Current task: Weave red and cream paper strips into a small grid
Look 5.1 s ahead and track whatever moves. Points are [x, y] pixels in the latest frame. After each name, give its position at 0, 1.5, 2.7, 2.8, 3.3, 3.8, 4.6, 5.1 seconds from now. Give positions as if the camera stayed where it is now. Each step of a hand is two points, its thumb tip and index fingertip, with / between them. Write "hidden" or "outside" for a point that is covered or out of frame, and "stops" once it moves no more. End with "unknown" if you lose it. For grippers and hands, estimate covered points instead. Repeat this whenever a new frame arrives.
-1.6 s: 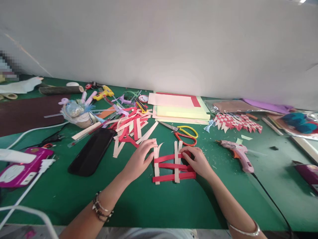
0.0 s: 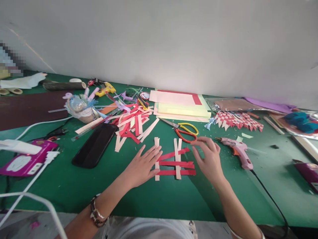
cream paper strip: [177, 159] [166, 160] [165, 159] [165, 158] [164, 160] stops
cream paper strip: [179, 157] [168, 156] [169, 156] [170, 156] [167, 157] [164, 158] stops
right hand: [193, 148]/[190, 147] [174, 169]/[168, 161] [170, 180]/[167, 167] [170, 178]/[168, 168] [169, 180]/[165, 169] [169, 179]/[164, 171] [174, 158]/[169, 151] [172, 157]/[170, 158]

